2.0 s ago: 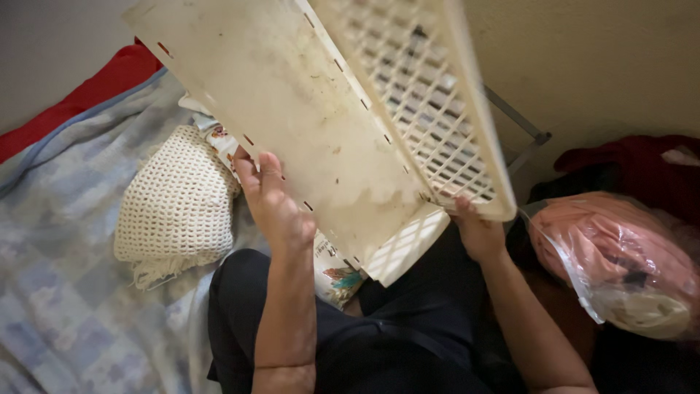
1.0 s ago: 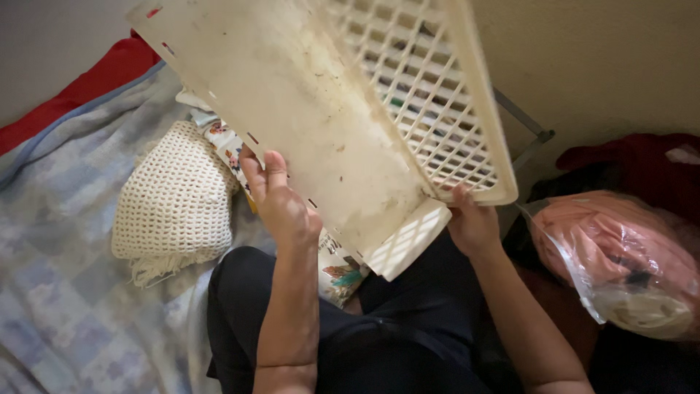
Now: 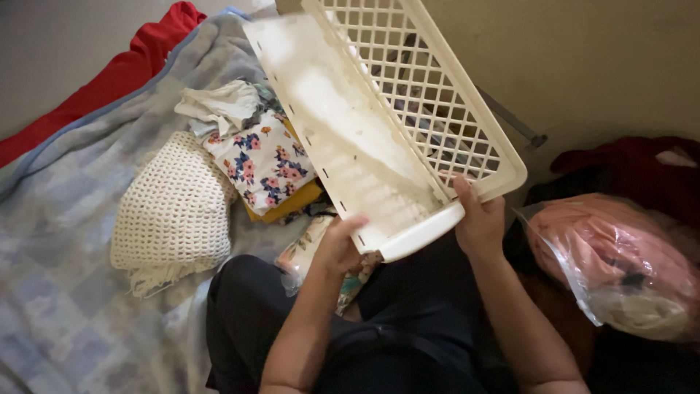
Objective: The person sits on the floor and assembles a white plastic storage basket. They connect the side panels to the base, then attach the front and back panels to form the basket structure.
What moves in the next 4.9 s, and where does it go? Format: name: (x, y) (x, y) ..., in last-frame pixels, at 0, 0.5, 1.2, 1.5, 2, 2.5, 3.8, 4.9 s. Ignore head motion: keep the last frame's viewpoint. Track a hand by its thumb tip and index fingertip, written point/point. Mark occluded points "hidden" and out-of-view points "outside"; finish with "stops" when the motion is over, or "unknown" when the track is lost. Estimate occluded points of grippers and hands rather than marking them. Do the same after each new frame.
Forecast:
solid white plastic base panel with handle: (345, 131) (331, 113) (322, 114) (324, 126) (336, 122) (341, 133) (353, 105) (349, 107)
flat white lattice side panel: (421, 93) (479, 86) (467, 93) (422, 94) (442, 83) (439, 96) (476, 96) (495, 92)
left hand: (363, 211)/(373, 192) (382, 226)/(382, 199) (388, 233)/(386, 214) (388, 240)/(387, 222) (378, 239)/(382, 203) (370, 237)/(372, 202) (353, 220)/(367, 196) (333, 191)/(356, 178)
right hand: (461, 181)/(454, 172) (491, 179)/(486, 162) (486, 182)/(480, 194) (479, 187)/(474, 179) (459, 181)/(440, 178) (502, 196)/(503, 160) (462, 193)/(468, 174) (472, 176)/(481, 154)

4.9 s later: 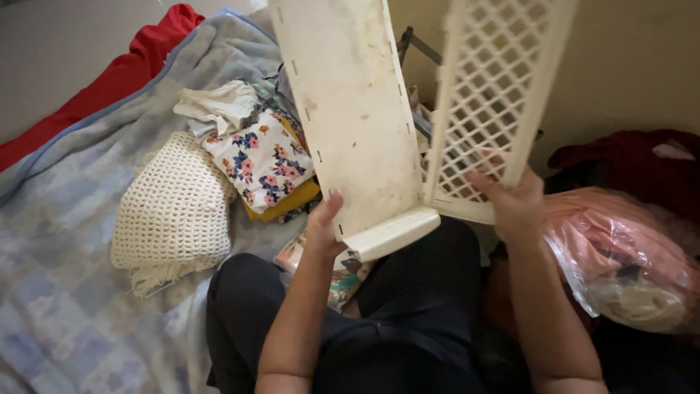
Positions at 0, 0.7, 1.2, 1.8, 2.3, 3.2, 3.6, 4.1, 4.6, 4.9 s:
solid white plastic base panel with handle: (350, 109) (364, 111) (377, 115) (376, 115) (389, 112) (429, 98) (437, 93) (419, 118) (409, 122) (411, 109)
flat white lattice side panel: (492, 93) (477, 102) (483, 106) (465, 100) (484, 113) (539, 114) (546, 115) (505, 134) (481, 147) (498, 114)
left hand: (335, 192)/(358, 180) (348, 207)/(359, 188) (359, 221)/(367, 194) (360, 220)/(375, 193) (352, 191)/(368, 171) (405, 221)/(406, 215) (418, 252)/(411, 215) (410, 193)/(351, 160) (413, 233)/(414, 195) (442, 235)/(437, 203)
right hand: (471, 175)/(480, 154) (466, 191)/(475, 168) (468, 198)/(477, 178) (454, 185)/(460, 165) (489, 206)/(451, 166) (506, 213)/(481, 163) (508, 216)/(484, 161) (499, 180)/(471, 144) (516, 159)/(470, 144) (581, 204)/(506, 140)

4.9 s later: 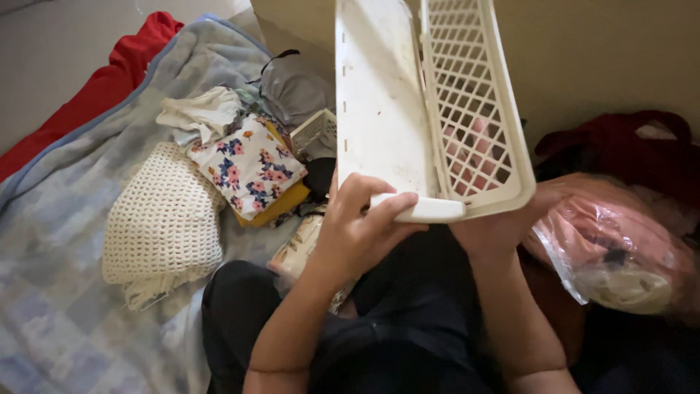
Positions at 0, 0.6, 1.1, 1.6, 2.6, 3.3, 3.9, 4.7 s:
solid white plastic base panel with handle: (380, 104) (357, 119) (338, 147) (404, 197) (400, 194) (392, 199) (382, 201) (404, 220)
flat white lattice side panel: (468, 104) (445, 103) (417, 132) (436, 143) (458, 151) (454, 169) (465, 169) (459, 225)
left hand: (421, 228)/(411, 196) (431, 232)/(401, 198) (434, 202)/(395, 163) (438, 210)/(388, 182) (411, 237)/(366, 199) (374, 298)/(331, 223) (383, 296)/(336, 225) (359, 253)/(331, 192)
right hand: (553, 188)/(479, 129) (517, 194)/(496, 137) (479, 155)/(448, 137) (500, 164)/(463, 127) (508, 212)/(507, 132) (503, 309)/(563, 172) (494, 315)/(575, 172) (457, 246)/(496, 144)

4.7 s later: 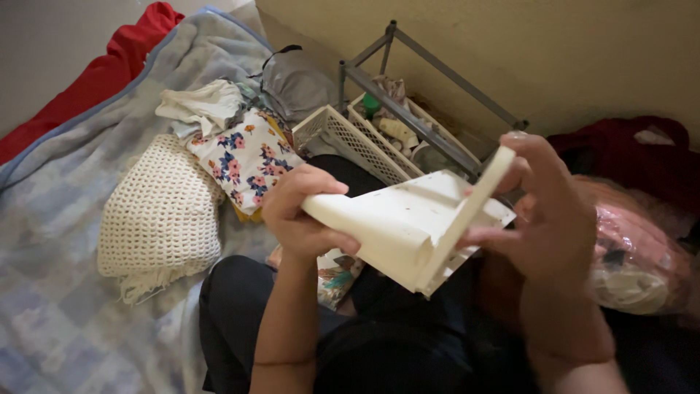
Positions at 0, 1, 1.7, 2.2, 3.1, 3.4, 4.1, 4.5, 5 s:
solid white plastic base panel with handle: (410, 213) (411, 234) (394, 190) (383, 162) (262, 71) (274, 77) (336, 62) (440, 86) (366, 109)
flat white lattice side panel: (465, 219) (510, 255) (474, 156) (480, 121) (533, 92) (493, 101) (363, 180) (328, 199) (328, 199)
left hand: (365, 245)/(338, 185) (313, 259)/(303, 209) (320, 168)/(320, 156) (332, 128)/(337, 122) (303, 144)/(259, 135) (304, 137)/(264, 126) (386, 160)/(367, 154) (434, 222)/(425, 198) (367, 149)/(346, 119)
right hand: (463, 240)/(504, 139) (417, 316)/(459, 293) (405, 206)/(439, 173) (418, 161)/(451, 123) (553, 107)/(613, 86) (546, 119)/(581, 96) (428, 143)/(419, 131) (461, 117)/(458, 99) (415, 146)/(413, 124)

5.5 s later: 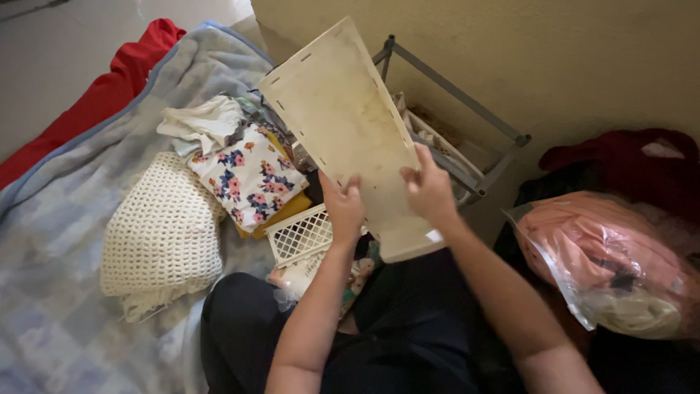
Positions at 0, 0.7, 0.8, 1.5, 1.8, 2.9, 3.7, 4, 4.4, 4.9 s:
solid white plastic base panel with handle: (352, 137) (454, 102) (449, 105) (425, 109) (435, 104) (286, 174) (249, 170) (257, 169) (293, 150) (304, 161)
L-shaped white lattice side and end panel: (326, 129) (326, 129) (326, 129) (326, 129) (326, 129) (326, 129) (353, 156) (339, 127) (336, 128) (331, 144)
left hand: (357, 177)/(328, 150) (380, 176)/(380, 167) (381, 175)/(382, 165) (408, 151)/(406, 141) (402, 159)/(402, 149) (297, 199)/(294, 193) (276, 199)/(260, 189) (280, 198)/(262, 188) (306, 192)/(291, 176) (320, 201)/(316, 186)
right hand: (404, 173)/(409, 146) (485, 78)/(493, 72) (476, 83)/(484, 77) (453, 97)/(454, 89) (462, 89)/(469, 81) (398, 204)/(407, 181) (365, 235)/(360, 210) (390, 206)/(387, 187) (405, 195)/(404, 177) (401, 203)/(401, 186)

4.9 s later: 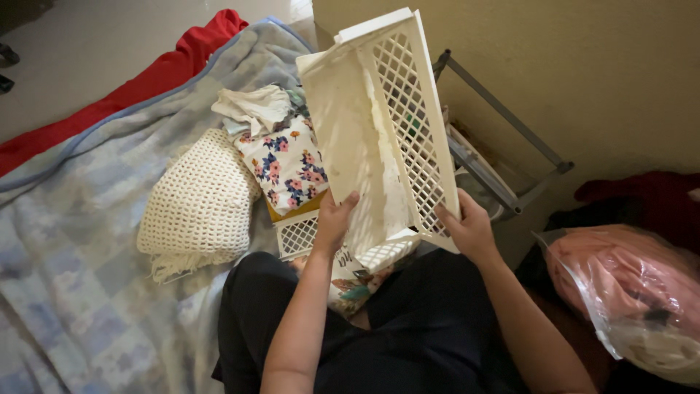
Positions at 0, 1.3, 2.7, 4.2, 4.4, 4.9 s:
solid white plastic base panel with handle: (348, 153) (393, 175) (401, 175) (397, 201) stops
L-shaped white lattice side and end panel: (410, 120) (473, 178) (429, 196) (453, 221) (447, 218) (438, 216)
left hand: (357, 194)/(354, 180) (372, 210)/(378, 195) (426, 238)/(421, 156) (396, 216)/(427, 172) (387, 222)/(426, 167) (370, 195)/(424, 159)
right hand: (436, 207)/(438, 191) (513, 169)/(526, 166) (439, 194)/(446, 183) (475, 208)/(476, 189) (474, 207)/(474, 189) (448, 206)/(450, 190)

